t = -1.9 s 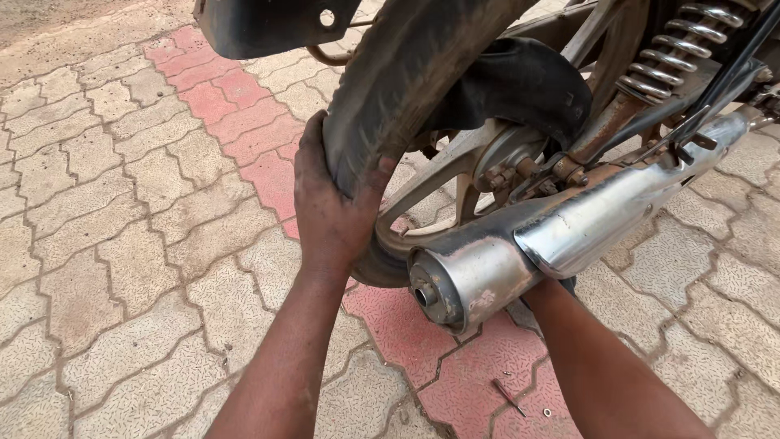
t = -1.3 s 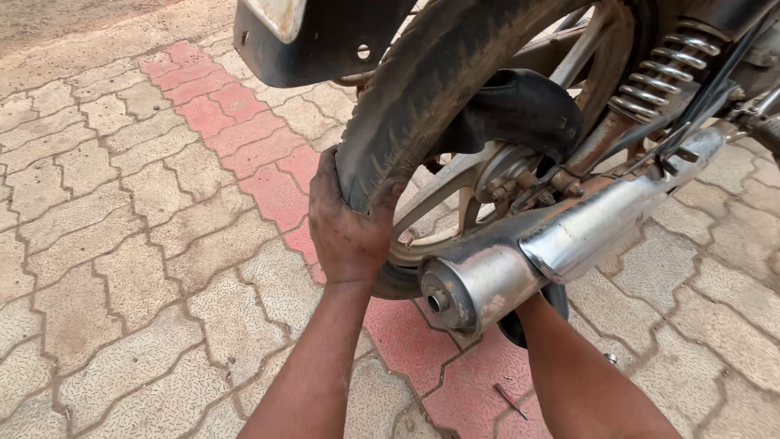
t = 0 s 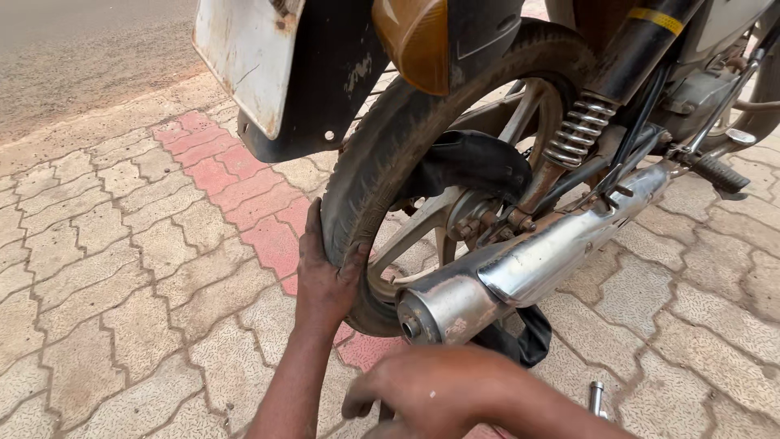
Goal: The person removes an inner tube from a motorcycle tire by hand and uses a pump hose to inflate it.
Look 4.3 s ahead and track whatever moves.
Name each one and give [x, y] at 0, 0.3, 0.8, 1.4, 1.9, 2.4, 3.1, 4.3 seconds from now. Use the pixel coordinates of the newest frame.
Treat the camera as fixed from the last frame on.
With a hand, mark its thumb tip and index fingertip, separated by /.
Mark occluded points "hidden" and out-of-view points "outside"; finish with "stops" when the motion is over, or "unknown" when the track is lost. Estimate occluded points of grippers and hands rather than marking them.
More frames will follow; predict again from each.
black rubber inner tube: [475, 165] [479, 132] [484, 124] [492, 191] [515, 252] [479, 202] [495, 130] [448, 178]
motorcycle rear wheel with tire: [445, 195] [450, 202] [464, 194] [467, 202] [450, 199] [455, 218] [440, 203] [435, 201]
left hand: [370, 236]/[313, 193] [397, 168]/[338, 134] [426, 165]/[361, 120] [442, 142]/[380, 98] [406, 174]/[355, 129] [420, 166]/[360, 126] [388, 217]/[328, 169] [391, 286]/[342, 318]
right hand: [381, 433]/[363, 406] [448, 160]/[511, 95] [451, 146]/[499, 107] [486, 237]/[531, 205] [440, 198]/[465, 170] [520, 226]/[526, 177] [456, 152]/[488, 129] [384, 320]/[401, 282]

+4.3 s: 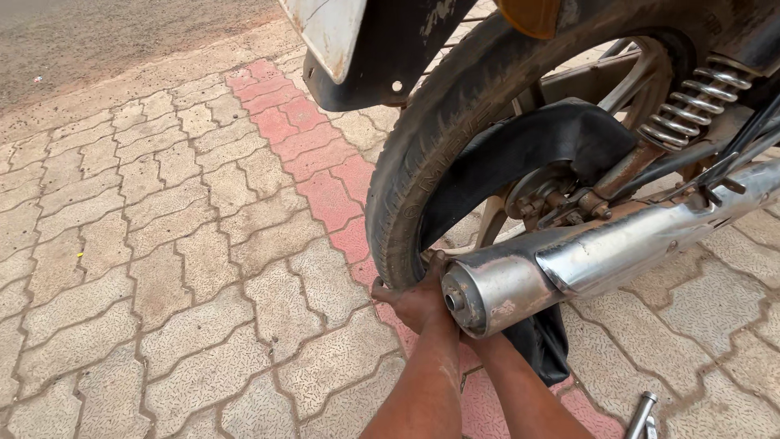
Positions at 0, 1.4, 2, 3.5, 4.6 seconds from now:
black rubber inner tube: [524, 146] [537, 144] [543, 143] [539, 143] [531, 144]
left hand: [443, 257]/[388, 281] [440, 262]/[380, 265] [424, 262]/[383, 241] [427, 273]/[381, 257] [423, 271]/[378, 252]
right hand: [431, 290]/[453, 254] [413, 299]/[417, 277] [421, 275]/[445, 243] [415, 300]/[430, 272] [423, 300]/[432, 260]

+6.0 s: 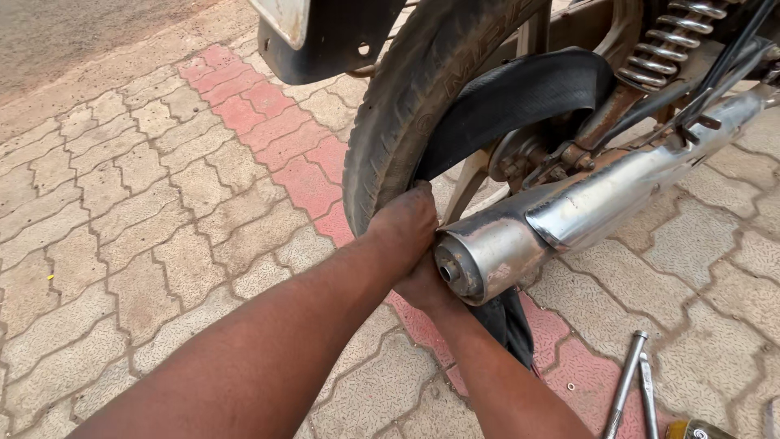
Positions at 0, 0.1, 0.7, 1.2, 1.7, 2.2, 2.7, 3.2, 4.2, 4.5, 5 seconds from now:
black rubber inner tube: [506, 100] [510, 105] [503, 110] [467, 310] [459, 316] [438, 324] [447, 277] [424, 289] [562, 167] [573, 154] [516, 206]
motorcycle rear wheel with tire: [487, 134] [490, 142] [484, 142] [496, 134] [494, 126] [501, 127] [502, 123] [504, 109] [508, 115] stops
left hand: [402, 251]/[407, 234] [408, 249]/[408, 236] [415, 254]/[389, 252] [425, 258]/[396, 261] [414, 256]/[408, 242] [425, 187]/[347, 115] [421, 191]/[352, 112] [420, 203]/[353, 128] [574, 54]/outside [588, 171]/[566, 103] [567, 82]/[542, 15]
right hand: [376, 266]/[387, 233] [372, 267]/[381, 233] [370, 280]/[383, 244] [463, 329]/[477, 324] [455, 358]/[496, 300] [409, 283]/[448, 236] [431, 290]/[462, 266] [423, 339]/[442, 329] [563, 130]/[580, 81] [615, 111]/[589, 65] [654, 260]/[641, 264]

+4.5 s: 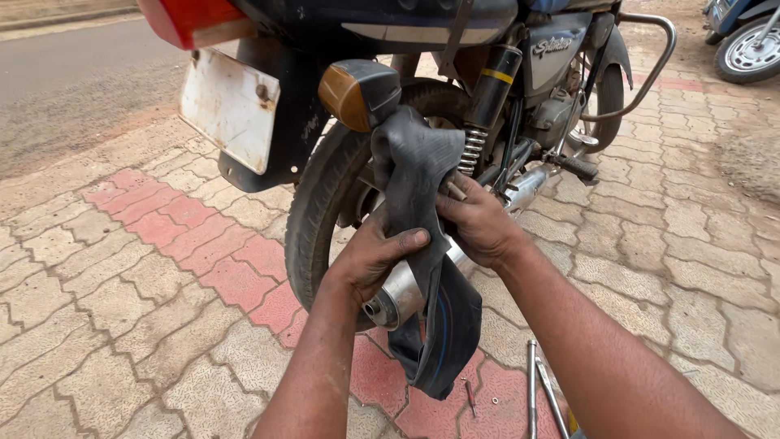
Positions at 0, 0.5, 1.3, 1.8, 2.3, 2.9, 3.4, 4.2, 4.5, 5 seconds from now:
black rubber inner tube: [420, 219] [393, 249] [375, 254] [385, 249] [383, 248] [284, 311] [376, 326] [426, 253] [432, 269] [423, 287]
steel socket wrench: [531, 390] [535, 383] [540, 371] [630, 414] [638, 408] stops
flat steel tire lever: [551, 399] [551, 393] [552, 383] [640, 421] [651, 418] stops
yellow tin of tools with scissors: [616, 425] [616, 425] [604, 432] outside outside hidden hidden hidden hidden hidden
small red-handled valve tool: [469, 396] [469, 396] [502, 400] [547, 400] [607, 438] [601, 434] stops
left hand: [422, 226]/[414, 194] [399, 189]/[383, 163] [370, 186]/[378, 177] [382, 195]/[386, 184] [386, 185]/[387, 170] [295, 231]/[278, 216] [373, 266]/[343, 265] [413, 227]/[399, 212] [401, 236]/[383, 246] [430, 239]/[408, 231]
right hand: [432, 197]/[418, 175] [506, 280]/[503, 286] [508, 414]/[516, 390] [563, 403]/[579, 381] [559, 396]/[582, 386] [421, 336]/[412, 330] [477, 290]/[486, 283] [435, 194]/[429, 183] [428, 207]/[439, 194] [423, 206]/[420, 215]

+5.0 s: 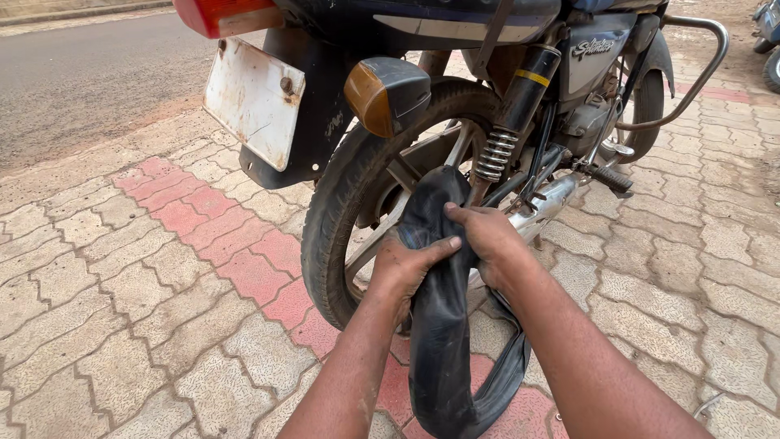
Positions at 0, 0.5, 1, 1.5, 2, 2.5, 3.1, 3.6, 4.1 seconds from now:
black rubber inner tube: [441, 293] [422, 311] [448, 297] [405, 275] [456, 299] [474, 263] [477, 316] [485, 262] [481, 257]
left hand: [452, 244]/[429, 234] [414, 226]/[405, 222] [375, 260]/[339, 218] [465, 397]/[448, 365] [447, 307]/[426, 294] [474, 303]/[449, 265] [374, 401]/[367, 381] [481, 328]/[451, 323] [491, 351]/[450, 333]
right hand: [447, 210]/[443, 218] [445, 222]/[465, 220] [627, 228]/[631, 221] [556, 203]/[555, 192] [465, 263]/[457, 258] [472, 223]/[467, 217] [592, 197]/[582, 195] [531, 157]/[524, 153] [527, 185]/[520, 181]

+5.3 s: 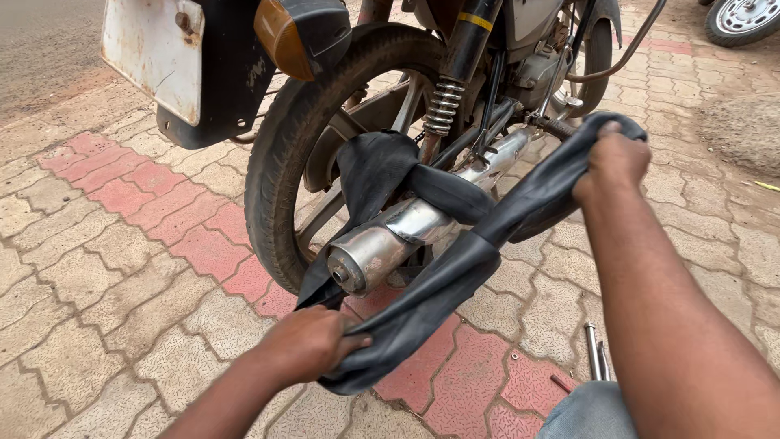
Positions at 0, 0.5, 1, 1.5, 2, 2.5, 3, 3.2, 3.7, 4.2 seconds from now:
black rubber inner tube: [457, 268] [465, 294] [468, 279] [439, 253] [489, 184] [350, 177] [353, 245] [361, 230] [383, 184] [343, 140]
left hand: [365, 342]/[346, 355] [304, 369]/[282, 350] [352, 201]/[336, 212] [368, 177]/[355, 173] [350, 45]/[355, 45] [303, 186]/[311, 186] [354, 181]/[323, 164] [358, 180]/[349, 169] [365, 176]/[364, 153] [290, 194]/[297, 178]
right hand: [616, 127]/[602, 126] [584, 94]/[570, 97] [551, 197]/[582, 199] [445, 209]/[466, 180] [485, 34]/[489, 49] [418, 130]/[392, 163] [372, 139]/[365, 140] [401, 133]/[385, 170] [423, 122]/[411, 124] [398, 59]/[388, 32]

